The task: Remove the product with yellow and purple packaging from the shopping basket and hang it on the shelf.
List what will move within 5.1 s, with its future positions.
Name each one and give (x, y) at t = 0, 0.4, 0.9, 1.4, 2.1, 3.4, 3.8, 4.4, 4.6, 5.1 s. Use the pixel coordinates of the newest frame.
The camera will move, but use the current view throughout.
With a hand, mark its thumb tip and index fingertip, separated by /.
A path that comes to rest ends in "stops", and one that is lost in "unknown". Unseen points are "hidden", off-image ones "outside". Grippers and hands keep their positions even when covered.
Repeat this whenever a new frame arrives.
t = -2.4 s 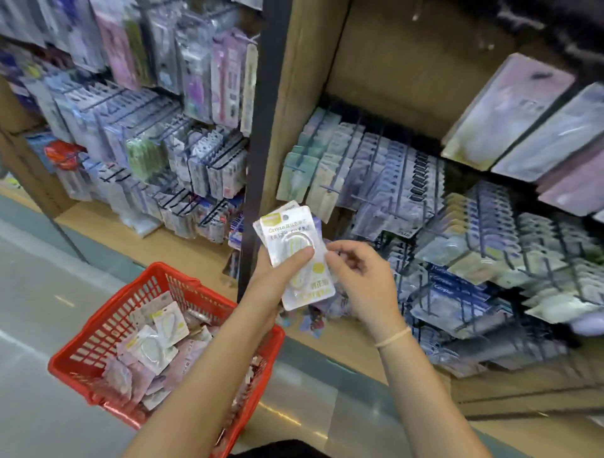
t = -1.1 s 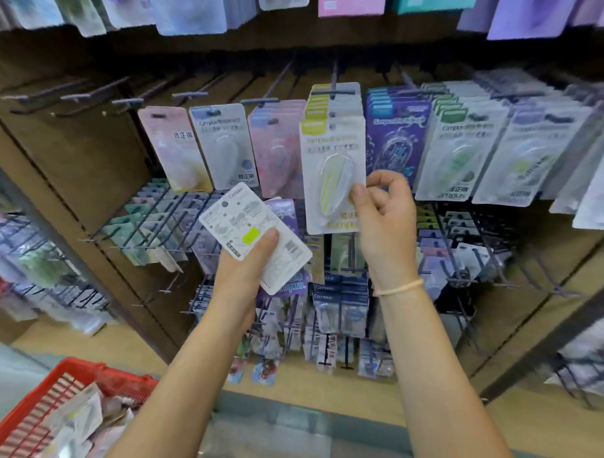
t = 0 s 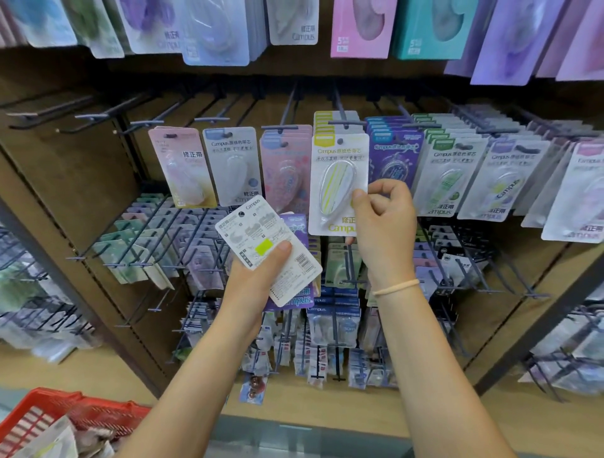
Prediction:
white and yellow correction tape pack: (339, 185) (335, 177) (337, 170) stops
purple correction tape pack: (268, 250) (267, 255) (259, 254) (269, 237) (270, 256) (397, 178) (399, 168) hidden hidden hidden
purple correction tape pack: (295, 236) (296, 240) (274, 252) (254, 263) (236, 247) (331, 227) (364, 228) (402, 188) (403, 187) (398, 180)
white and lilac correction tape pack: hidden hidden hidden hidden hidden (300, 202) (330, 208) (340, 223) (339, 222) (342, 239)
left hand: (292, 246)/(285, 235) (289, 257)/(283, 238) (288, 247)/(276, 235) (257, 255)/(251, 246) (260, 260)/(253, 236) (336, 224)/(311, 204) (367, 218)/(342, 205) (342, 216)/(330, 195) (340, 214)/(328, 193) (342, 226)/(331, 201)
right hand: (363, 190)/(371, 192) (355, 187)/(362, 196) (280, 264)/(293, 262) (293, 254)/(297, 249) (282, 253)/(288, 249) (398, 178)/(411, 187) (370, 223)/(369, 228) (413, 189)/(411, 190) (412, 185)/(412, 188) (406, 192)/(423, 204)

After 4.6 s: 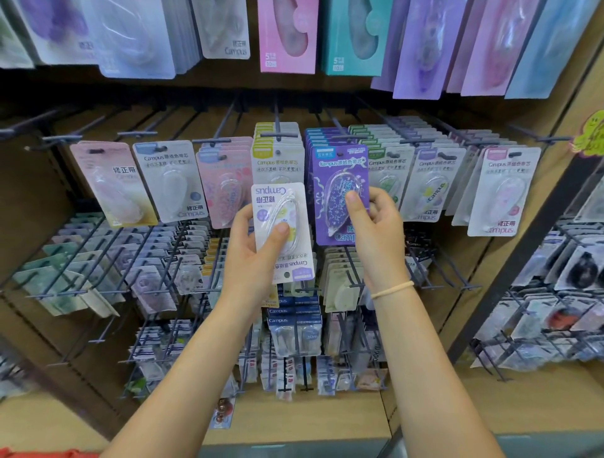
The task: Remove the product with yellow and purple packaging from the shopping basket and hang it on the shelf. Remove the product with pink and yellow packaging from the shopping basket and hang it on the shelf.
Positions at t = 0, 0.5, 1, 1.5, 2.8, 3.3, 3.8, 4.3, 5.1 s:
white and lilac correction tape pack: (282, 232) (286, 249) (325, 247) (441, 229) (436, 191) (433, 186) hidden hidden hidden
left hand: (283, 224)/(269, 204) (285, 236)/(273, 211) (308, 253)/(291, 222) (432, 220)/(415, 203) (427, 209)/(427, 180) (417, 221)/(416, 187) (124, 407)/(126, 399) outside outside
right hand: (349, 193)/(349, 196) (345, 199)/(363, 209) (339, 240)/(351, 232) (437, 231)/(435, 214) (441, 206)/(452, 179) (434, 220)/(447, 194) (156, 388)/(173, 357) outside outside

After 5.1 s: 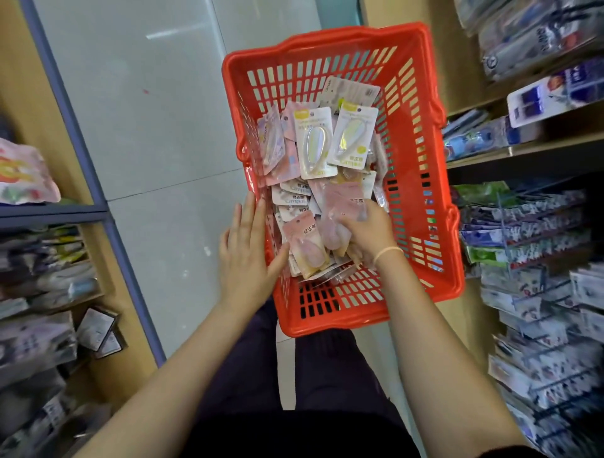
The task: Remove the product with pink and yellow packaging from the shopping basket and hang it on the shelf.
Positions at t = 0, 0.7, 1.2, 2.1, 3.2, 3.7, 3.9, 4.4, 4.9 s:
pink and yellow correction tape pack: hidden (335, 198) (335, 198) (335, 198) (346, 204) (338, 209) (370, 200) outside hidden
pink and yellow correction tape pack: (307, 244) (311, 243) (307, 248) (315, 208) (315, 226) (315, 226) (337, 219) outside hidden
left hand: (286, 241)/(258, 200) (285, 254)/(256, 212) (286, 254)/(257, 213) (325, 196)/(291, 198) (322, 216)/(290, 218) (324, 218)/(293, 217) (355, 215)/(318, 201) outside/(566, 76) unknown
right hand: (335, 218)/(351, 219) (320, 224)/(321, 210) (308, 233)/(310, 224) (361, 182)/(354, 178) (362, 218)/(361, 211) (332, 217)/(333, 212) (362, 208)/(360, 202) outside unknown

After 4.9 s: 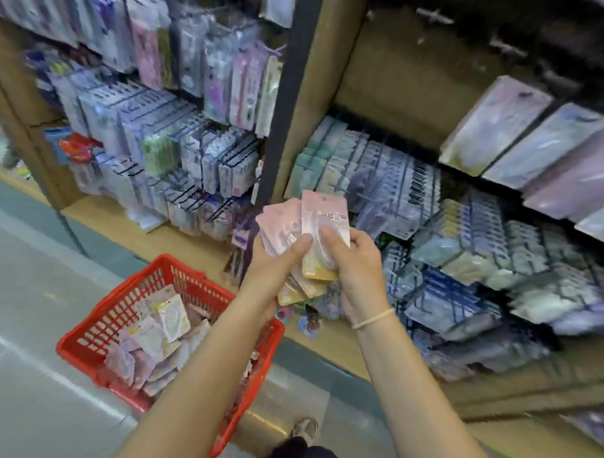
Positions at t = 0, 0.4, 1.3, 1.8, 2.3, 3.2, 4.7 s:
pink and yellow correction tape pack: (325, 234) (477, 244) (520, 180) (515, 142) (511, 141) (515, 132) (515, 132)
pink and yellow correction tape pack: (291, 244) (409, 218) (425, 185) (423, 157) (419, 159) (444, 178) (440, 191)
left hand: (308, 239)/(286, 221) (433, 219)/(403, 193) (455, 184)/(415, 169) (457, 155)/(412, 144) (447, 160)/(411, 146) (485, 168)/(428, 159) (437, 158)/(427, 160)
right hand: (314, 228)/(324, 230) (485, 232)/(465, 239) (544, 156)/(561, 145) (551, 132)/(543, 108) (533, 121)/(540, 105) (453, 196)/(459, 185) (447, 199)/(454, 193)

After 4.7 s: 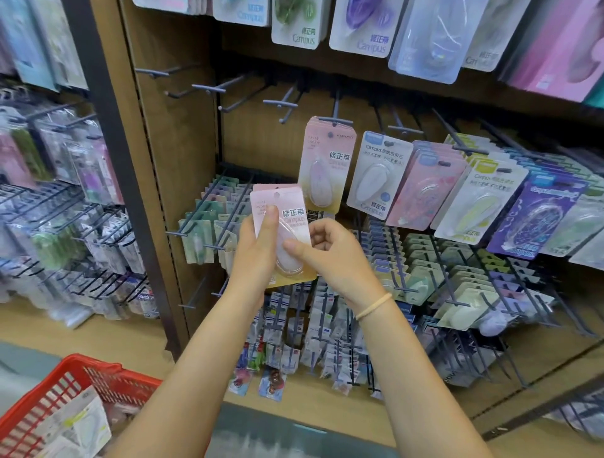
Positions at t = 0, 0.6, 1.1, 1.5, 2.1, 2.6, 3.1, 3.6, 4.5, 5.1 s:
pink and yellow correction tape pack: (283, 234) (318, 196) (330, 175) (329, 171) hidden hidden hidden hidden hidden hidden
pink and yellow correction tape pack: hidden (270, 220) (268, 218) (274, 216) (333, 180) (327, 176) (324, 174) (324, 170) (324, 167) (332, 128)
pink and yellow correction tape pack: hidden hidden hidden (237, 207) (276, 220) (271, 220) (267, 218) (267, 219) (279, 201) (316, 182)
left hand: (268, 205)/(271, 207) (275, 222)/(262, 204) (273, 220)/(255, 200) (274, 226)/(242, 199) (279, 224)/(259, 199) (270, 221)/(253, 201) (264, 218)/(249, 200) (265, 218)/(254, 208) (276, 206)/(270, 190) (308, 191)/(302, 175)
right hand: (284, 242)/(298, 233) (324, 204)/(336, 199) (336, 178)/(350, 177) (328, 200)/(353, 206) (333, 208)/(342, 206) (332, 194)/(343, 195) (328, 192)/(338, 163) (319, 190)/(325, 160) (320, 176)/(330, 182) (329, 184)/(343, 172)

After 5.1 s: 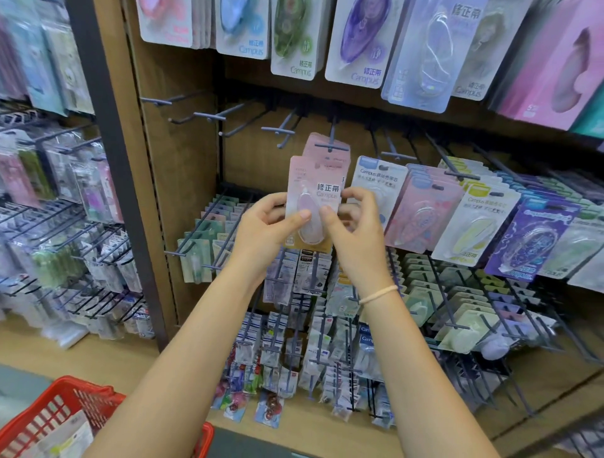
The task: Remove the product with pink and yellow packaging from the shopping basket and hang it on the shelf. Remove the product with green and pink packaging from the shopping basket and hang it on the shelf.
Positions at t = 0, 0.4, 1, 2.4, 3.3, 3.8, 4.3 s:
pink and yellow correction tape pack: (312, 204) (320, 197) (319, 190) hidden hidden hidden hidden
left hand: (304, 213)/(299, 198) (314, 205)/(308, 190) (310, 199)/(307, 161) outside outside outside outside
right hand: (325, 207)/(339, 195) (330, 202)/(344, 172) (321, 204)/(331, 177) outside outside outside outside

